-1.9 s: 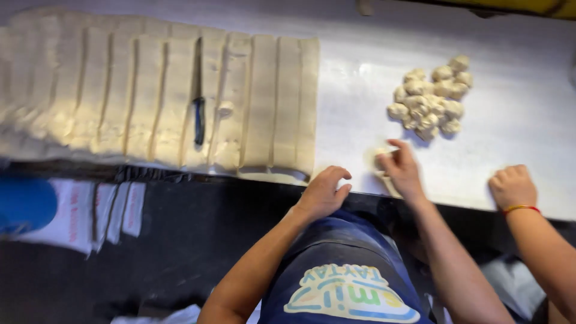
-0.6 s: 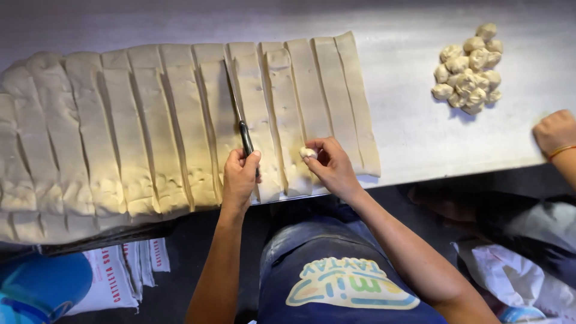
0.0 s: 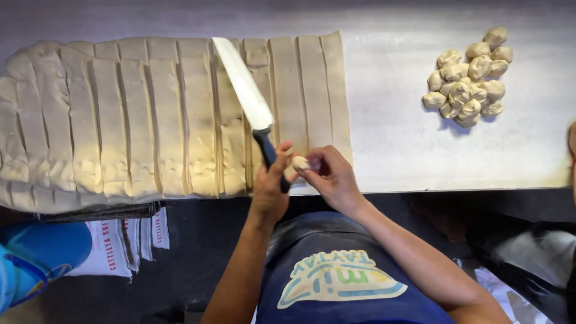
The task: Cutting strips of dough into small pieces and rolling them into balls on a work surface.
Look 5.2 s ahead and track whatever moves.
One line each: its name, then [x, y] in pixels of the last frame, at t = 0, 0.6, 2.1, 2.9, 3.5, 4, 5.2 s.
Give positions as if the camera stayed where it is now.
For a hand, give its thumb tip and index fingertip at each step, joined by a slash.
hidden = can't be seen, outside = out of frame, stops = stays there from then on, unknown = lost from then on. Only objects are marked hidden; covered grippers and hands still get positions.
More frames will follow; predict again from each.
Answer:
blue-handled knife: [252, 108] [349, 112] [334, 162] [305, 199] [276, 102] [274, 128] [245, 137]
small dough scrap: [300, 163] hidden hidden hidden hidden [254, 164] hidden
left hand: [285, 154]/[292, 146] [328, 191]/[315, 163] [304, 175]/[300, 158] [263, 160]/[261, 153] [252, 83]/[241, 50] [250, 170]/[248, 160] [217, 175]/[216, 165]
right hand: [302, 171]/[307, 158] [343, 134]/[341, 142] [330, 200]/[339, 161] [306, 232]/[311, 197] [272, 127]/[276, 98] [267, 150]/[269, 124] [234, 168]/[236, 141]

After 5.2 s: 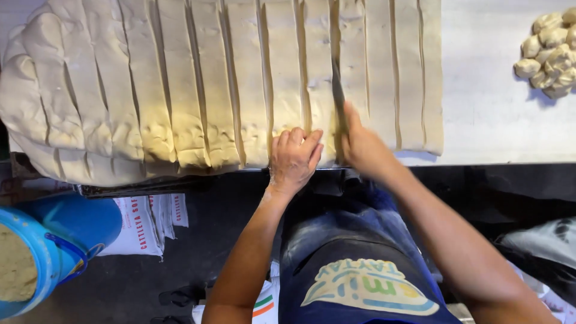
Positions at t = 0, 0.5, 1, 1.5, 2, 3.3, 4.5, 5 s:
blue-handled knife: [339, 103] [377, 205] [293, 95] stops
long dough strip: [433, 72] [433, 72] [433, 72] [433, 72] [433, 72] [472, 157] [521, 139] [528, 134]
left hand: [321, 145]/[321, 134] [332, 168]/[321, 135] [337, 177]/[343, 172] [442, 167]/[435, 186] [434, 142]/[431, 137] [553, 130]/[555, 127] [513, 130]/[488, 130] [519, 92]/[506, 71]
right hand: [344, 137]/[342, 107] [402, 238]/[385, 205] [363, 128]/[360, 99] [487, 114]/[489, 98] [461, 82]/[464, 63] [430, 135]/[429, 118] [496, 141]/[501, 128] [516, 109]/[508, 93]

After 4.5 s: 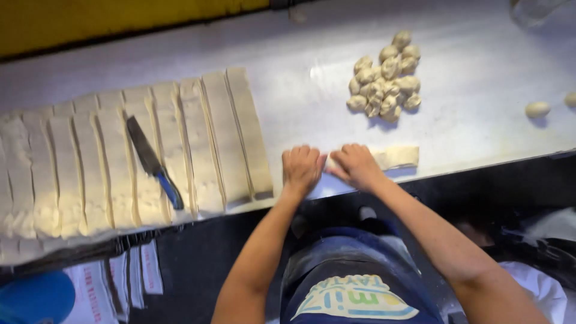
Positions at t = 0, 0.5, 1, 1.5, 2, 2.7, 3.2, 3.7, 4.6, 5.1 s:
long dough strip: [356, 162] [363, 156] [361, 158] [346, 156] [292, 167] [279, 163] [277, 172] [267, 167] [292, 168] [303, 171]
left hand: [327, 157]/[315, 160] [326, 124]/[317, 109] [326, 146]/[318, 134] [329, 172]/[319, 148] [281, 186]/[267, 145] [321, 164]/[312, 144] [327, 183]/[318, 155] [319, 161]/[312, 147] [123, 11]/outside outside
right hand: [329, 168]/[333, 155] [327, 138]/[323, 126] [330, 156]/[324, 143] [366, 164]/[375, 133] [326, 178]/[321, 156] [324, 160]/[321, 143] [331, 177]/[329, 155] [323, 156]/[319, 145] [345, 168]/[342, 142] [345, 169]/[341, 142]

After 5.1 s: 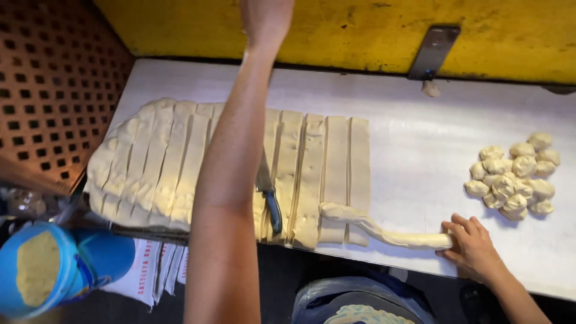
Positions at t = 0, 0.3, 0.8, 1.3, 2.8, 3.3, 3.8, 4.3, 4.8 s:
long dough strip: [385, 236] [383, 238] [371, 235] [375, 237] [388, 240] [384, 239] [389, 243] [387, 242] [379, 239]
left hand: outside [92, 37]/[85, 21] unknown
right hand: [442, 255]/[445, 225] [439, 258]/[443, 228] [440, 255]/[441, 229] [438, 260]/[446, 232] [462, 249]/[469, 227] [464, 250]/[468, 231] [468, 252]/[472, 234] [471, 255]/[477, 236] [469, 237]/[460, 233]

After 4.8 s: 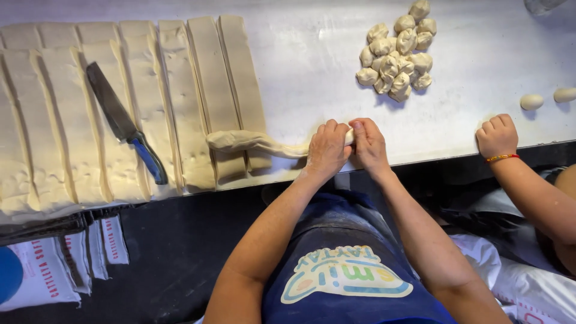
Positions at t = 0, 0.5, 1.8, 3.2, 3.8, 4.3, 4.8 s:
long dough strip: [281, 149] [282, 145] [274, 144] [266, 142] [269, 141] [261, 140] [260, 142]
left hand: [347, 148]/[345, 132] [351, 150]/[344, 124] [346, 151]/[341, 124] [337, 120]/[327, 113] [337, 133]/[328, 130] [308, 141]/[302, 132] [317, 123]/[309, 129]
right hand: [358, 121]/[352, 120] [352, 121]/[351, 131] [347, 118]/[347, 128] [346, 165]/[346, 166] [332, 111]/[337, 123] [327, 108]/[325, 112] [324, 144]/[325, 156]

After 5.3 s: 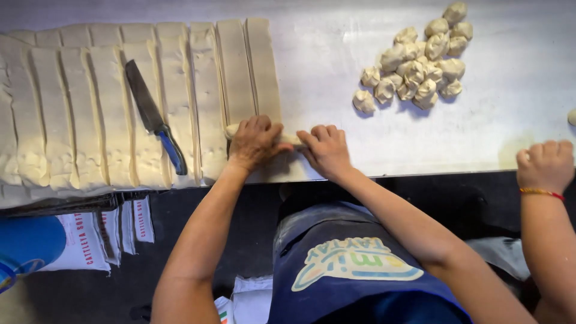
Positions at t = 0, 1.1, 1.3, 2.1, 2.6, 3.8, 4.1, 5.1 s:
long dough strip: [284, 140] [353, 139] [333, 144] [312, 143] [308, 145] [292, 137] [314, 143] [343, 141]
left hand: [293, 147]/[278, 131] [362, 157]/[350, 123] [368, 151]/[366, 131] [373, 120]/[361, 116] [345, 147]/[344, 126] [343, 128]/[331, 121] [317, 147]/[313, 135] [333, 150]/[331, 133]
right hand: [303, 155]/[303, 134] [407, 133]/[410, 109] [384, 144]/[386, 127] [383, 162]/[382, 167] [347, 119]/[346, 130] [359, 173]/[362, 172] [326, 122]/[325, 125] [353, 148]/[353, 134]

